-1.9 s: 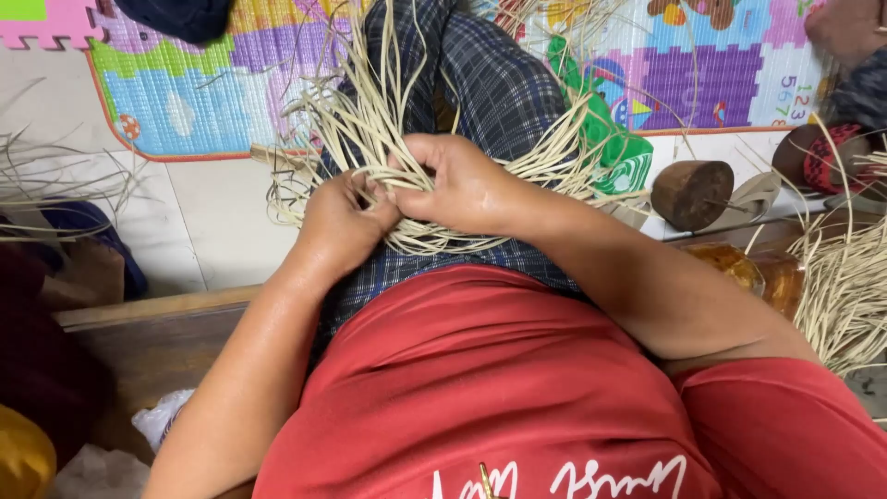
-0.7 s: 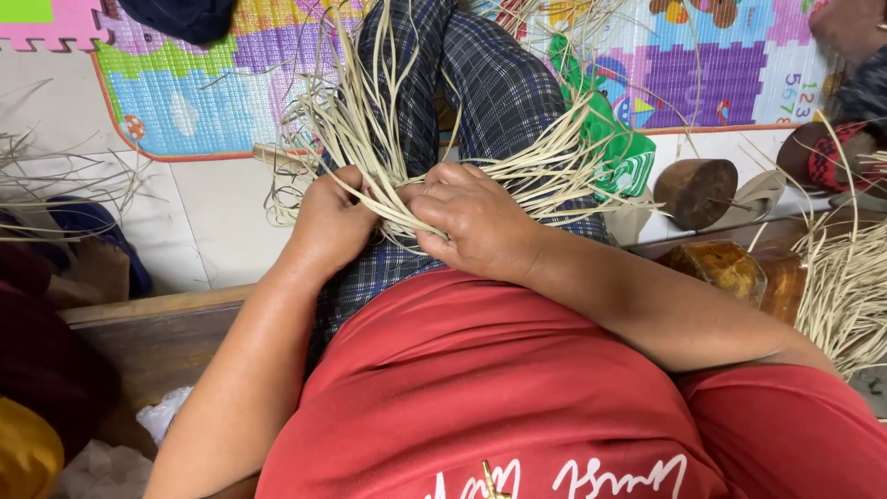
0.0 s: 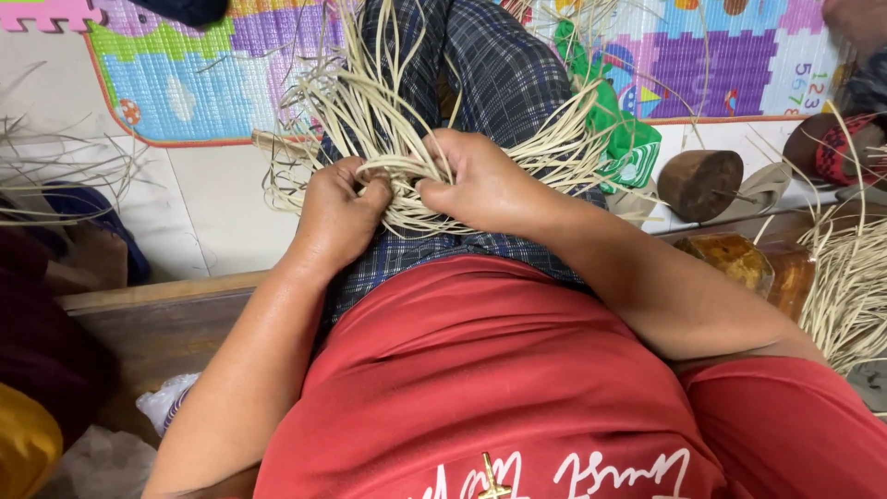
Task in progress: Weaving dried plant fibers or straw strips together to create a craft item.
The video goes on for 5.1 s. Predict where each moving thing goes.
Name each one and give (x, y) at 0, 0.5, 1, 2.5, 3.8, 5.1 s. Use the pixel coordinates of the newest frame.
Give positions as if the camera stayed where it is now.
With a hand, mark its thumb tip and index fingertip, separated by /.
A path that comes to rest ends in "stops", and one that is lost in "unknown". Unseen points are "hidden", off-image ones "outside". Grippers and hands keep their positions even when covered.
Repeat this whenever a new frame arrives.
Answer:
right hand: (430, 191)/(418, 178) (418, 194)/(429, 189) (419, 169)/(412, 180) (394, 170)/(391, 162) (437, 191)/(424, 175) (421, 201)/(420, 199)

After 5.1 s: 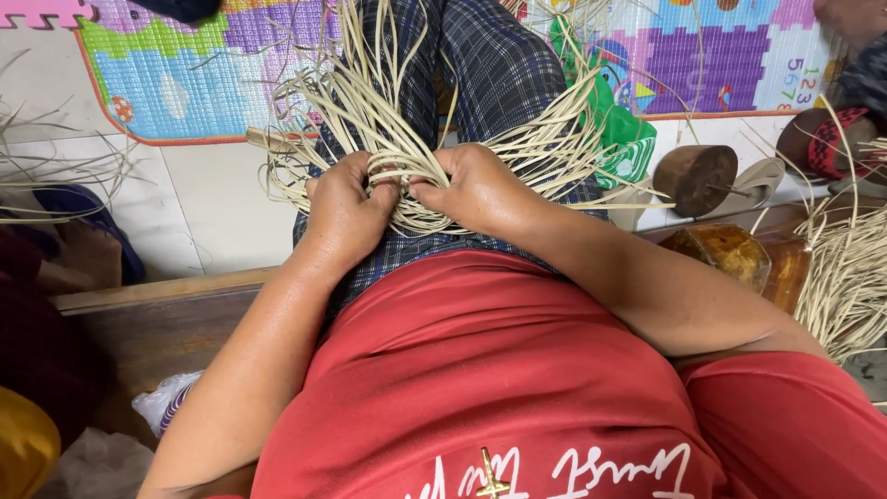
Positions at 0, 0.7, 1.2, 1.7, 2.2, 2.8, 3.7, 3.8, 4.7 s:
right hand: (419, 197)/(418, 195) (414, 179)/(408, 174) (439, 182)/(430, 161) (433, 190)/(442, 181) (424, 216)/(432, 204) (507, 99)/(503, 53) (423, 205)/(426, 202) (428, 211)/(422, 206) (413, 200)/(427, 197)

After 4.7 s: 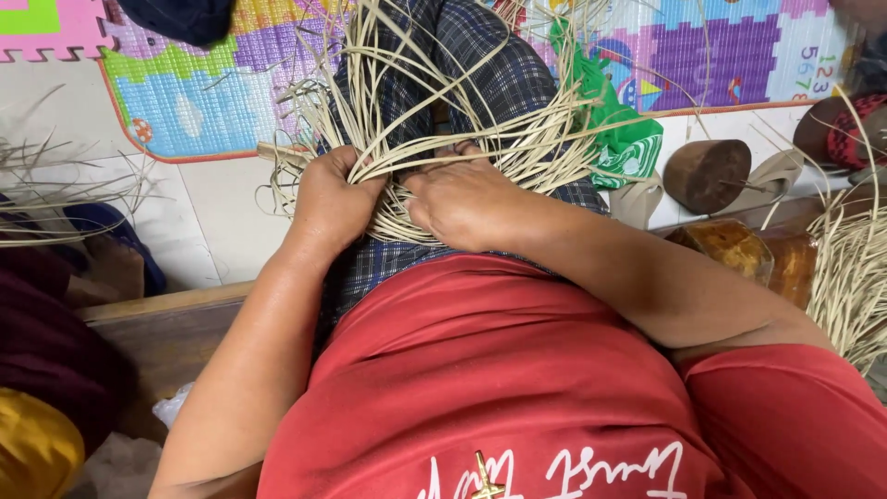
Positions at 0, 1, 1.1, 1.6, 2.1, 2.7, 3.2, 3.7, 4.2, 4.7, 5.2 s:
partly woven straw bundle: (395, 197) (387, 209) (384, 209) (414, 172) (430, 175) (428, 187) (439, 192) (440, 193) (418, 195) (398, 199) (400, 206)
left hand: (384, 176)/(379, 177) (107, 62)/(131, 86) (174, 89)/(205, 119) (401, 171)/(408, 181) (418, 156)/(422, 170) (415, 169)/(413, 193) (435, 178)/(432, 197) (421, 166)/(430, 188) (413, 145)/(414, 181) (395, 149)/(387, 174) (345, 93)/(347, 108)
right hand: (406, 203)/(423, 201) (425, 223)/(397, 183) (427, 225)/(393, 185) (445, 123)/(414, 112) (468, 140)/(437, 116) (556, 139)/(556, 143) (591, 210)/(560, 148) (456, 186)/(453, 180) (433, 191)/(432, 177) (419, 210)/(410, 190) (424, 210)/(406, 191)

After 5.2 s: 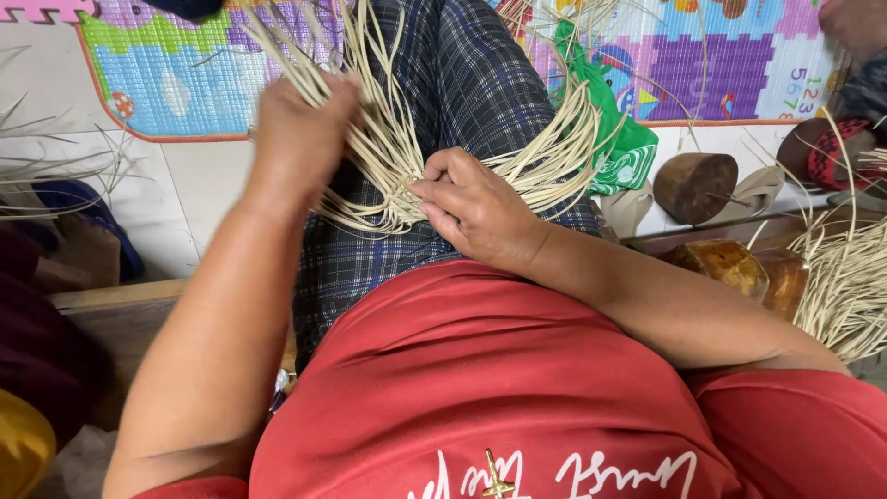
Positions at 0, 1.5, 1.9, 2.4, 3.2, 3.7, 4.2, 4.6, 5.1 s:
partly woven straw bundle: (403, 201) (390, 191) (394, 194) (373, 188) (386, 184) (392, 186) (382, 171) (394, 191) (397, 211)
left hand: (353, 82)/(354, 97) (389, 162)/(381, 178) (381, 167)/(374, 179) (361, 163)/(355, 175) outside outside outside outside outside
right hand: (428, 206)/(411, 186) (412, 216)/(393, 197) (442, 237)/(443, 158) (563, 135)/(579, 144) outside/(491, 12) (510, 43)/(498, 36) (500, 34)/(483, 2) (482, 29)/(476, 21) outside

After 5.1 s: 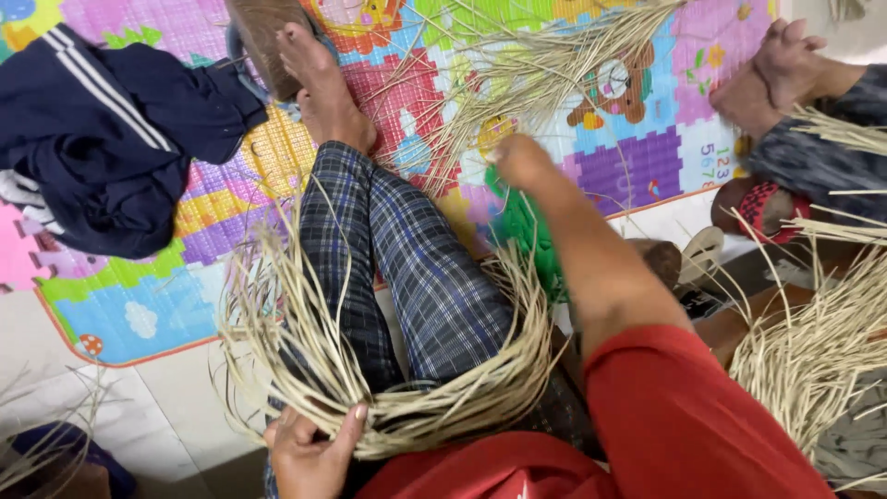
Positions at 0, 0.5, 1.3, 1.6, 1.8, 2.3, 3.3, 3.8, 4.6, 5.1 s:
partly woven straw bundle: (371, 421) (402, 478) stops
single straw strip: (485, 147) (448, 193) (368, 480) (387, 376) (394, 346) (371, 446) (316, 407) outside outside outside
left hand: (340, 105)/(294, 29) (289, 432)/(245, 422) (353, 471)/(343, 491) (330, 462)/(319, 496) (290, 457)/(286, 493) (361, 434)/(363, 450) (220, 426)/(218, 447) outside (406, 469)/(408, 459) (406, 449)/(402, 445)
right hand: (501, 164)/(498, 161) (506, 224)/(501, 217) (388, 467)/(387, 476) (468, 285)/(464, 297) (525, 210)/(524, 217) (412, 388)/(377, 391) (449, 377)/(455, 406) (506, 250)/(511, 265) (424, 416)/(425, 419) (412, 418)/(418, 423)

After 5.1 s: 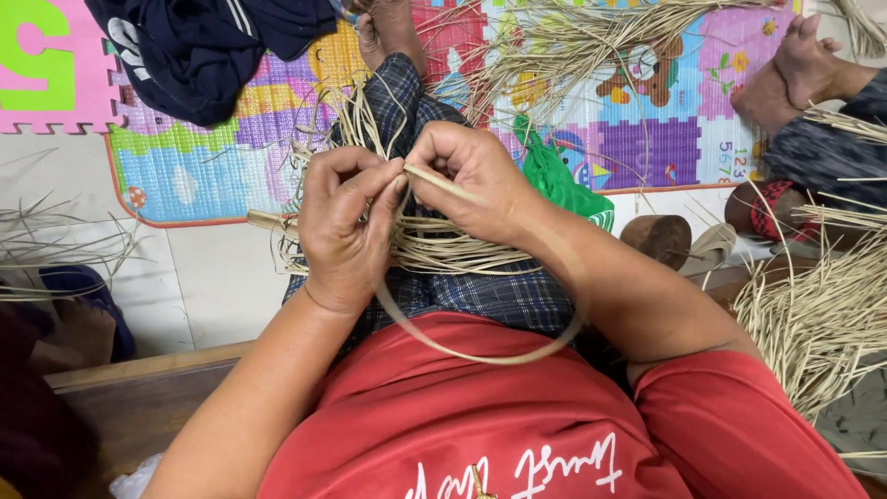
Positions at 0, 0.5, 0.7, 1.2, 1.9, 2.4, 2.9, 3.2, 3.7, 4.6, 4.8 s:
single straw strip: (485, 359) (152, 328) (57, 373) (321, 258) (520, 290) (599, 140) (591, 134) (438, 85) (400, 125) (444, 121) (456, 132)
left hand: (402, 179)/(403, 159) (378, 163)/(390, 164) (366, 175)/(362, 170) (328, 249)/(319, 240) (294, 418)/(302, 399) (393, 178)/(395, 167) (392, 180)/(395, 176) (284, 166)/(283, 169) (286, 202)/(291, 209) (324, 247)/(328, 254) (290, 261)/(294, 267)
right hand: (408, 178)/(413, 181) (416, 157)/(412, 160) (454, 114)/(455, 118) (526, 92)/(528, 97) (551, 56)/(549, 57) (474, 70)/(470, 66) (479, 64)/(478, 64) outside (532, 42)/(523, 33) (556, 8)/(542, 2) (627, 7)/(615, 7)

